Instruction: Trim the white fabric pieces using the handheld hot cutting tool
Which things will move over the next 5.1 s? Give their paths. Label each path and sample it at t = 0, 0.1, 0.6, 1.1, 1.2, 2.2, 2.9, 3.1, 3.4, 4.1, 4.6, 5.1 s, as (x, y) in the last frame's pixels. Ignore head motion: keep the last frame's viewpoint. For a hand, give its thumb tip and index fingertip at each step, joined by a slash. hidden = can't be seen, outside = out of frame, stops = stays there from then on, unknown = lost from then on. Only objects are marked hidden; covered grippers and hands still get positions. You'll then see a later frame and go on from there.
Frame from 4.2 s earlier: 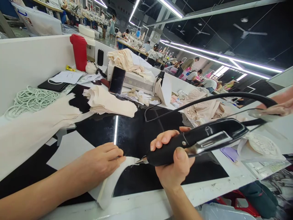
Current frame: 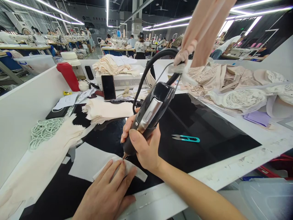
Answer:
black handheld hot cutting tool: (149, 116) (149, 116) (148, 115) (148, 116) (147, 116) (145, 117) (154, 116) (166, 124) (174, 127) (158, 121) (155, 120) (153, 122)
left hand: (136, 195)/(135, 169) (135, 194)/(136, 168) (136, 196)/(135, 169) (135, 197)/(134, 169) (131, 189)/(130, 167) (122, 184)/(125, 168) (122, 184)/(125, 168) (122, 184)/(124, 167) (124, 179)/(129, 169) (122, 185)/(130, 169) stops
right hand: (127, 129)/(139, 124) (127, 129)/(138, 124) (127, 126)/(138, 123) (126, 129)/(137, 124) (126, 129)/(137, 124) (120, 132)/(136, 124) (129, 132)/(141, 123) (143, 142)/(150, 124) (146, 147)/(153, 126) (131, 140)/(144, 122) (129, 139)/(141, 121) (126, 137)/(139, 131)

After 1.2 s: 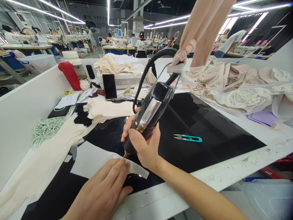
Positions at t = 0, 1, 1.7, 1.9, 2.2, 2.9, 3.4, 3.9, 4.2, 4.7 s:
black handheld hot cutting tool: (149, 115) (147, 116) (156, 115) (168, 124) (177, 126) (160, 120) (157, 119) (155, 121) (167, 115) (181, 123)
white fabric piece: (103, 161) (100, 161) (99, 160) (100, 160) (100, 159) (100, 160) (99, 160) (100, 160) (103, 167) (101, 171)
left hand: (132, 188)/(131, 166) (123, 182)/(127, 167) (123, 183)/(127, 167) (123, 182)/(125, 166) (126, 178)/(130, 168) (124, 184)/(131, 168) (124, 183)/(129, 170) (125, 183)/(130, 169) (104, 175)/(120, 170) (94, 168)/(115, 164)
right hand: (127, 128)/(139, 123) (122, 131)/(137, 123) (131, 131)/(142, 122) (145, 141)/(152, 124) (148, 146)/(155, 126) (133, 139)/(145, 122) (130, 138)/(143, 120) (128, 136)/(141, 130) (142, 132)/(150, 123) (156, 142)/(162, 121)

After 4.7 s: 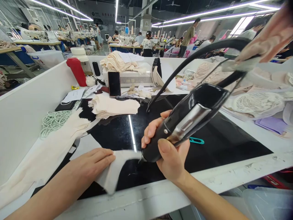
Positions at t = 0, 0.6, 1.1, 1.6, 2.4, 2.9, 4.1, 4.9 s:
black handheld hot cutting tool: (185, 121) (181, 117) (174, 120) (171, 120) (160, 120) (147, 117) (158, 131) (151, 126)
white fabric piece: (103, 164) (109, 165) (107, 163) (106, 165) (107, 165) (108, 165) (114, 180) (113, 185)
left hand: (97, 161)/(116, 159) (105, 168)/(115, 172) (129, 168)/(135, 164) (125, 166)/(133, 162) (117, 167)/(131, 163) (123, 166)/(131, 162) (128, 182)/(130, 170) (123, 178)/(126, 169)
right hand: (158, 137)/(165, 119) (157, 131)/(163, 114) (148, 136)/(156, 116) (148, 135)/(156, 117) (143, 131)/(152, 115) (129, 126)/(141, 113) (138, 143)/(150, 123) (133, 138)/(145, 119)

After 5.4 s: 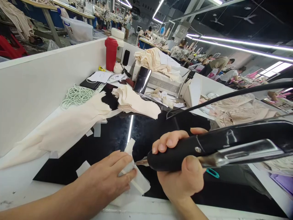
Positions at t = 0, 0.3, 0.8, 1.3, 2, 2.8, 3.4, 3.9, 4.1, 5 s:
black handheld hot cutting tool: (220, 147) (220, 147) (219, 150) (205, 147) (189, 136) (185, 132) (186, 134) (180, 128) (180, 124) (178, 122)
white fabric piece: (121, 183) (122, 183) (120, 182) (119, 180) (119, 178) (119, 179) (119, 179) (120, 180) (119, 178) (117, 180)
left hand: (131, 178)/(136, 173) (132, 174)/(136, 168) (128, 153)/(134, 157) (123, 161)/(131, 158) (121, 161)/(129, 157) (121, 163)/(130, 157) (121, 164)/(129, 158) (123, 164)/(131, 158) (121, 164)/(131, 159) (122, 149)/(130, 149)
right hand: (187, 150)/(195, 133) (185, 148)/(194, 133) (188, 151)/(197, 134) (187, 150)/(196, 133) (184, 141)/(198, 137) (170, 135)/(190, 133) (167, 138)/(188, 128) (165, 131)/(182, 126) (164, 128)/(181, 126) (181, 130)/(189, 130)

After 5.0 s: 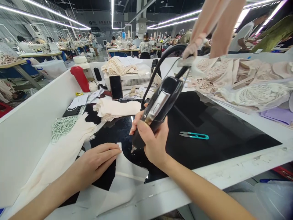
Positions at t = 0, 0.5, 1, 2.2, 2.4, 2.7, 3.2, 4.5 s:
black handheld hot cutting tool: (157, 110) (141, 112) (140, 114) (226, 95) stops
white fabric piece: (118, 186) (120, 186) (118, 187) (120, 178) (122, 175) (161, 179) (132, 159) (128, 147)
left hand: (115, 157)/(123, 153) (116, 161)/(126, 160) (115, 161)/(127, 159) (119, 141)/(122, 144) (128, 140)/(136, 144) (116, 141)/(126, 150) (98, 148)/(102, 147) (109, 133)/(105, 137)
right hand: (134, 121)/(146, 117) (120, 124)/(135, 115) (119, 125)/(132, 118) (176, 125)/(184, 120) (141, 128)/(131, 136) (139, 151)/(130, 162) (142, 151)/(138, 143) (139, 143)/(135, 141)

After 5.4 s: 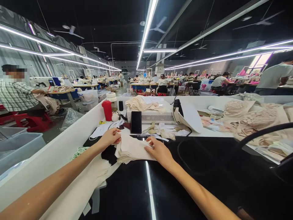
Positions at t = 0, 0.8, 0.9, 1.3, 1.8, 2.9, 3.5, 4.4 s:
white fabric piece: (134, 147) (138, 148) (141, 147) (137, 151) stops
white fabric piece: hidden hidden hidden (59, 210) (60, 210) outside outside outside
left hand: (124, 133)/(122, 131) (137, 150)/(137, 141) (136, 148)/(136, 140) (96, 159)/(94, 155) (90, 168)/(88, 174) outside outside (140, 204)/(144, 204)
right hand: (147, 147)/(146, 143) (145, 152)/(141, 147) (146, 153)/(142, 148) (141, 177)/(135, 169) (134, 200)/(127, 194) outside/(154, 207) unknown

